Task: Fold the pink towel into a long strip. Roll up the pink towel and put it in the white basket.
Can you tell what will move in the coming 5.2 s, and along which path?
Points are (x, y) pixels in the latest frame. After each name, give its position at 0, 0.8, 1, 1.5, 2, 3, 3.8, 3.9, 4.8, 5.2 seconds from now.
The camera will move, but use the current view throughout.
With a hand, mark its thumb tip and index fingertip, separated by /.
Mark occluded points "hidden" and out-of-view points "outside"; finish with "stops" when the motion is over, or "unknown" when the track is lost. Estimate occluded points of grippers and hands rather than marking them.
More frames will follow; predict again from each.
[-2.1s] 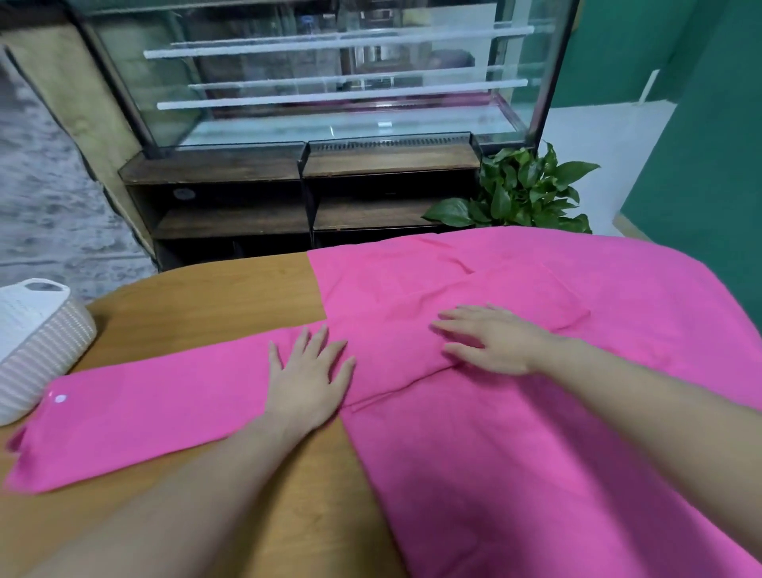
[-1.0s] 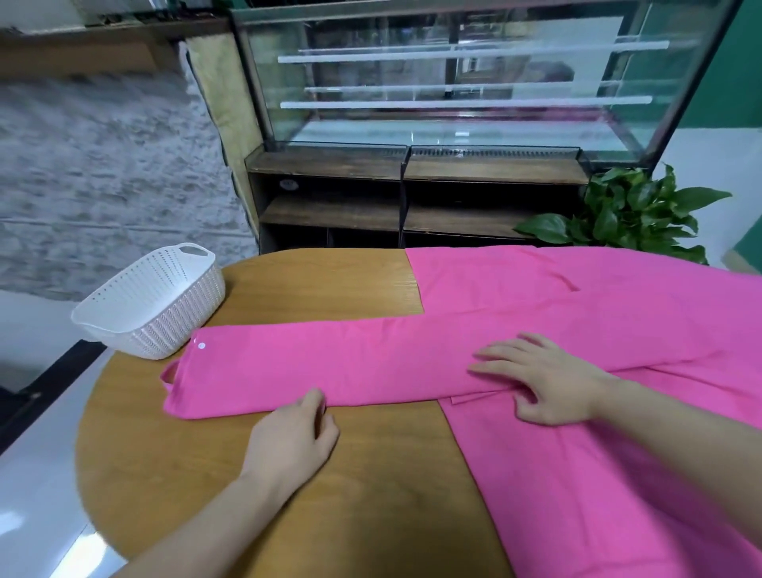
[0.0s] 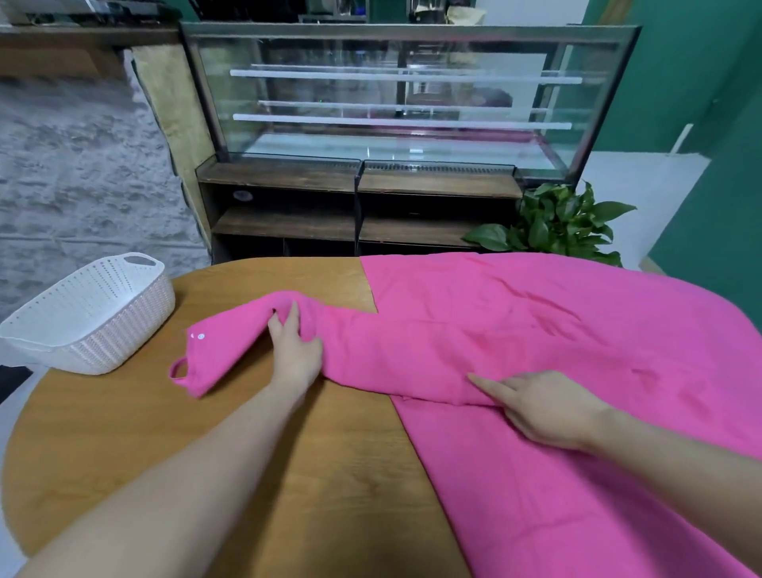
folded pink towel with hanging loop: (393, 354) (373, 292) (360, 305) (367, 333) (366, 342) (363, 358) stops
left hand: (313, 339)/(293, 306) (342, 240)/(367, 199) (335, 246)/(356, 215) (334, 294)/(343, 279) (333, 337)/(340, 334) (310, 476)/(331, 455) (333, 520)/(335, 505) (361, 554)/(348, 516) (344, 530)/(345, 550) (337, 528)/(337, 534)
right hand: (507, 401)/(473, 371) (347, 367)/(335, 357) (317, 361)/(305, 342) (347, 354)/(337, 352) (370, 384)/(381, 337) (431, 482)/(407, 438) (411, 549)/(412, 536) (404, 548)/(408, 532) outside/(380, 571) (387, 529)/(373, 510)

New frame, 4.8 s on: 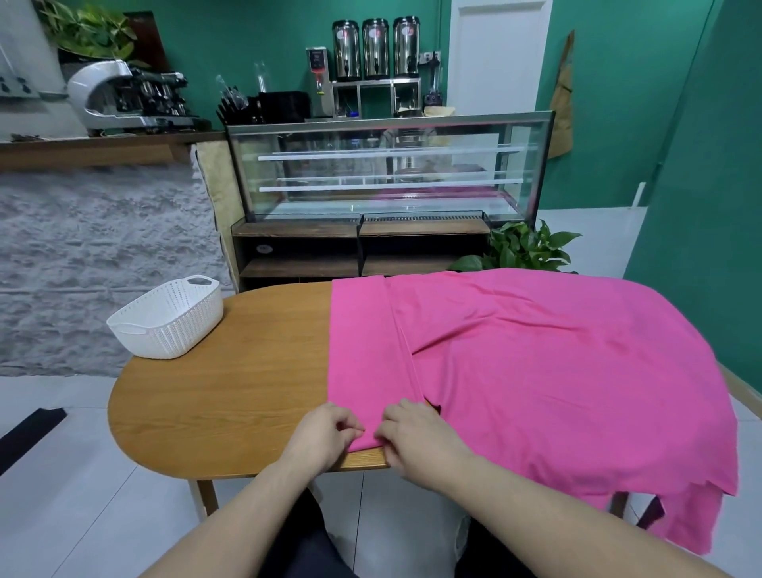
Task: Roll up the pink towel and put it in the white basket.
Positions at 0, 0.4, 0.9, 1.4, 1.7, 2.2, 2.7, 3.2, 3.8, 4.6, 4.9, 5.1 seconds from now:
right hand: (392, 460)/(387, 453) (390, 423)/(380, 418) (394, 425)/(380, 423) (387, 439)/(380, 428) (394, 430)/(380, 422) (387, 434)/(379, 432) (388, 437)/(386, 432) (388, 420)/(383, 417) (378, 431)/(388, 427) (379, 424)/(388, 425) (376, 416)/(380, 414) (376, 438)/(390, 429)

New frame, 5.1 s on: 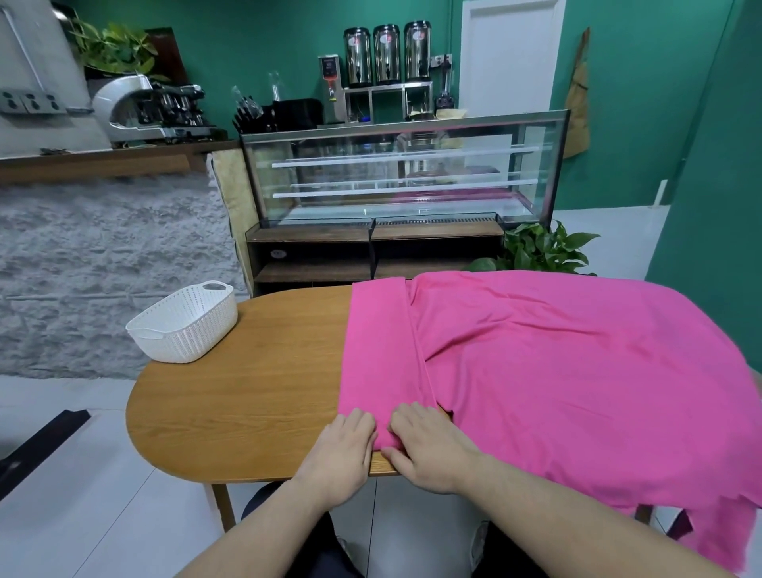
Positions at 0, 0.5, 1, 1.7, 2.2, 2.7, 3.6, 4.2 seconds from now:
left hand: (371, 433)/(367, 441) (378, 437)/(376, 434) (365, 430)/(367, 436) (374, 412)/(362, 430) (374, 426)/(367, 443) (370, 411)/(361, 432) (367, 431)/(360, 447) (376, 415)/(364, 436)
right hand: (388, 446)/(402, 437) (391, 434)/(400, 425) (397, 432)/(404, 437) (391, 421)/(405, 429) (390, 412)/(396, 414) (387, 421)/(403, 434) (388, 418)/(398, 432) (391, 423)/(406, 436)

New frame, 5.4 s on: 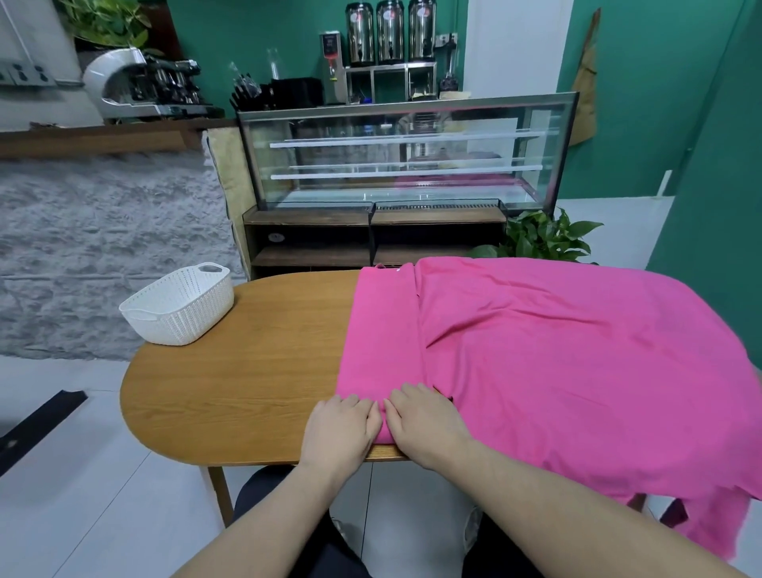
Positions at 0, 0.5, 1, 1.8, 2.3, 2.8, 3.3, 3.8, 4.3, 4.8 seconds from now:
left hand: (364, 417)/(356, 431) (367, 414)/(366, 423) (371, 392)/(364, 410) (366, 393)/(359, 415) (365, 407)/(360, 423) (363, 410)/(361, 425) (370, 393)/(357, 416) (367, 409)/(357, 426) (366, 412)/(360, 426) (368, 388)/(360, 419)

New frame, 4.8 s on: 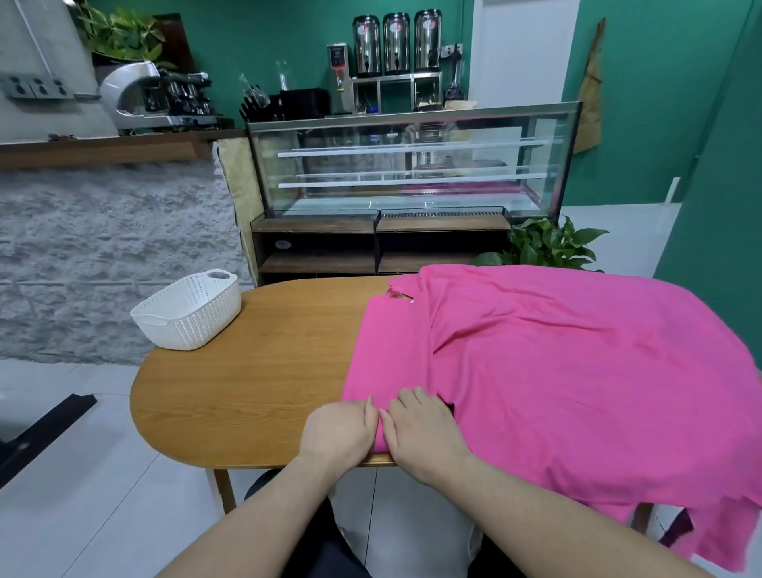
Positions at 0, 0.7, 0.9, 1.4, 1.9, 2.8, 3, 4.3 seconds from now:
folded pink towel with hanging loop: (387, 375) (386, 379) (383, 381) (389, 380) (385, 383) (386, 385) (385, 387) (383, 393)
left hand: (371, 394)/(364, 424) (373, 407)/(362, 430) (375, 400)/(362, 425) (366, 422)/(362, 435) (374, 409)/(367, 426) (365, 414)/(364, 427) (374, 406)/(358, 431) (370, 423)/(367, 432)
right hand: (387, 414)/(401, 428) (394, 412)/(407, 426) (393, 417)/(401, 427) (390, 407)/(394, 413) (386, 405)/(392, 412) (382, 401)/(391, 403) (385, 402)/(396, 412) (382, 407)/(388, 407)

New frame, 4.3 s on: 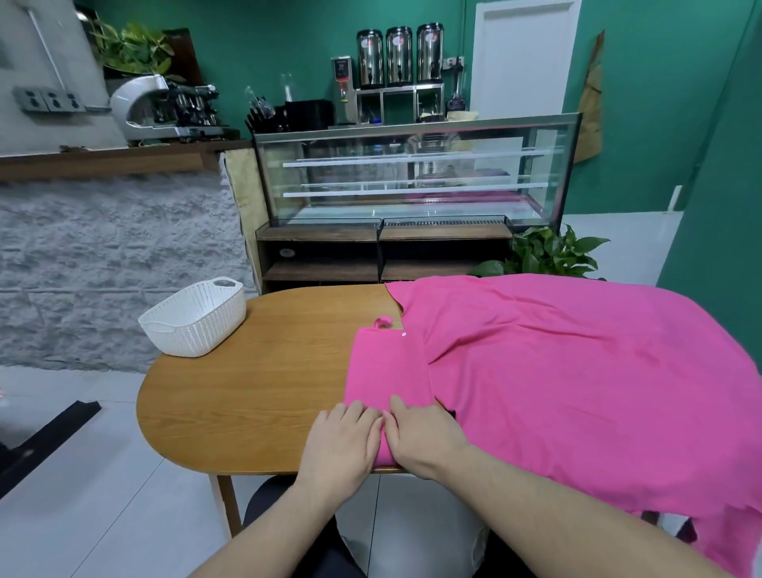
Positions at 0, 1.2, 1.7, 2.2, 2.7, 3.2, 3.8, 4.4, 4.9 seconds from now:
folded pink towel with hanging loop: (386, 398) (383, 401) (384, 403) (387, 407) (384, 408) (384, 410) (387, 413) (384, 420) (383, 423)
left hand: (373, 428)/(370, 437) (375, 401)/(368, 423) (383, 403)/(369, 430) (370, 420)/(368, 436) (379, 395)/(370, 420) (381, 396)/(371, 418) (385, 398)/(371, 420) (371, 417)/(371, 425) (374, 394)/(365, 417)
right hand: (385, 412)/(391, 412) (389, 424)/(400, 430) (391, 404)/(399, 416) (392, 400)/(398, 411) (396, 409)/(406, 424) (399, 412)/(410, 423) (396, 391)/(401, 404) (392, 391)/(400, 404) (395, 407)/(405, 421)

